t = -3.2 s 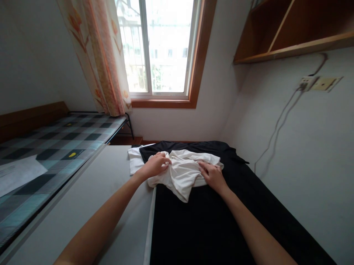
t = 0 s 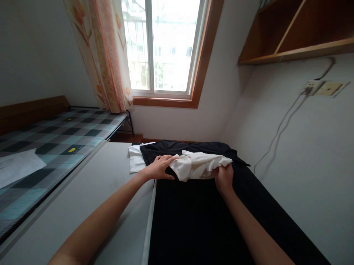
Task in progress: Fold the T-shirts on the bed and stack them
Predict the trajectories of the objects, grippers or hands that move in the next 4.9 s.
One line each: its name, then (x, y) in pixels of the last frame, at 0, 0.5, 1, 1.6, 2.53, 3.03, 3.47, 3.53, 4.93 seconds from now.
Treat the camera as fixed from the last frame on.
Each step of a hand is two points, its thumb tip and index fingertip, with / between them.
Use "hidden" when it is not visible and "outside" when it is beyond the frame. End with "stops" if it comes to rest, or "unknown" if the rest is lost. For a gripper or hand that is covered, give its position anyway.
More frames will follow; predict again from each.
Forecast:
cream-white T-shirt: (196, 165) (198, 165) (198, 164) (197, 169) (188, 163) (191, 169) (192, 163) (190, 163) (225, 156)
left hand: (174, 179)/(180, 159) (168, 167)/(176, 162) (176, 156)/(174, 157) (179, 175)/(177, 174) (166, 145)/(164, 148) (164, 172)/(161, 170) (163, 144)/(163, 147) (164, 144)/(163, 147) unknown

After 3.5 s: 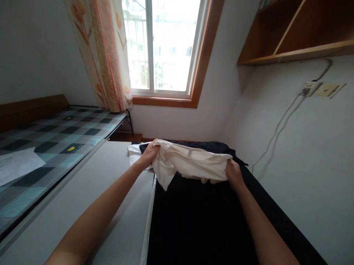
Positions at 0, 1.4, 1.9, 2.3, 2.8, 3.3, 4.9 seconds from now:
cream-white T-shirt: (189, 162) (223, 156) (201, 197) (199, 192) (196, 180) (191, 176) (196, 179)
right hand: (223, 157)/(219, 162) (276, 102)/(266, 107) (223, 165)/(227, 165) (227, 154)/(226, 155) (219, 138)/(218, 136) (205, 141)/(213, 134) (226, 147)/(230, 149)

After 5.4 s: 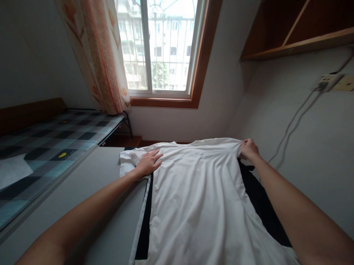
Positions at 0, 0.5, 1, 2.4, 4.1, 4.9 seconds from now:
cream-white T-shirt: (196, 190) (196, 190) (195, 193) (203, 213) (205, 224) (194, 211)
left hand: (161, 161)/(163, 155) (161, 161)/(163, 155) (157, 162)/(160, 157) (159, 213)/(153, 216) outside/(147, 254) (154, 180)/(158, 173)

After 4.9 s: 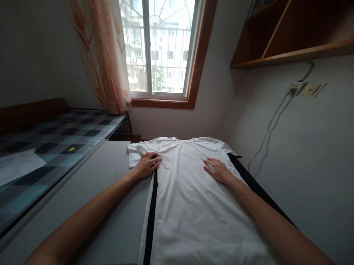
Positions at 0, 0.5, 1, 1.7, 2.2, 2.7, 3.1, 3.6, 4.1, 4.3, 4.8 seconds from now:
cream-white T-shirt: (192, 188) (191, 185) (193, 186) (182, 186) (160, 186) (163, 186) (166, 185) stops
black T-shirt: (152, 210) (152, 210) (154, 198) (245, 186) (217, 182) (216, 179) stops
bright white T-shirt: (133, 160) (133, 160) (133, 157) (271, 197) (237, 191) (230, 185) (222, 175) stops
left hand: (159, 164)/(162, 160) (142, 162)/(152, 153) (150, 154)/(154, 154) (140, 152)/(143, 154) (119, 152)/(122, 153) (130, 150)/(134, 149) (150, 159)/(150, 152) (150, 158)/(150, 151) (154, 163)/(155, 150) (153, 162)/(154, 152) unknown
right hand: (205, 166)/(204, 162) (214, 165)/(212, 161) (215, 165)/(213, 162) (207, 164)/(205, 160) (184, 161)/(184, 157) (184, 159)/(184, 157) (183, 156)/(185, 151) (186, 157)/(188, 152) stops

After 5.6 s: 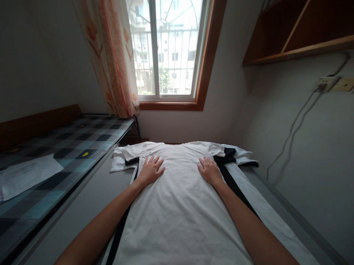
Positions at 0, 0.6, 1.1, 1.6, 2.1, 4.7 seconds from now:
cream-white T-shirt: (177, 191) (177, 191) (177, 191) (177, 191) (183, 196) (163, 184)
black T-shirt: (233, 185) (233, 185) (233, 185) (233, 185) (237, 193) (204, 220)
bright white T-shirt: (252, 195) (252, 195) (252, 195) (252, 195) (254, 197) (225, 240)
black T-shirt: (252, 164) (252, 164) (252, 164) (252, 164) (252, 165) (244, 230)
left hand: (164, 169)/(164, 160) (157, 168)/(158, 164) (138, 173)/(131, 173) (141, 182)/(134, 178) (141, 189)/(142, 187) (123, 161)/(125, 161)
right hand: (199, 165)/(199, 159) (204, 168)/(202, 165) (240, 176)/(243, 176) unknown

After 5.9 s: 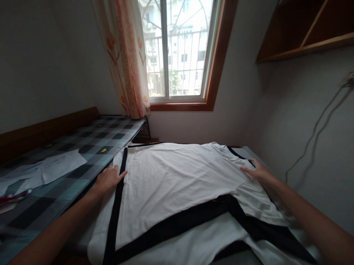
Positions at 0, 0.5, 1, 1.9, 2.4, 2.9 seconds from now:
cream-white T-shirt: (180, 178) (179, 177) (182, 176) (185, 163) (183, 165) (182, 162)
black T-shirt: (188, 219) (190, 216) (191, 217) (184, 189) (181, 190) (179, 183)
bright white T-shirt: (202, 241) (201, 239) (197, 240) (176, 207) (173, 208) (171, 199)
black T-shirt: (232, 250) (232, 247) (231, 249) (199, 220) (198, 220) (186, 213)
left hand: (126, 171)/(117, 171) (127, 168)/(118, 163) (127, 172)/(133, 170) (140, 148)/(140, 144) unknown

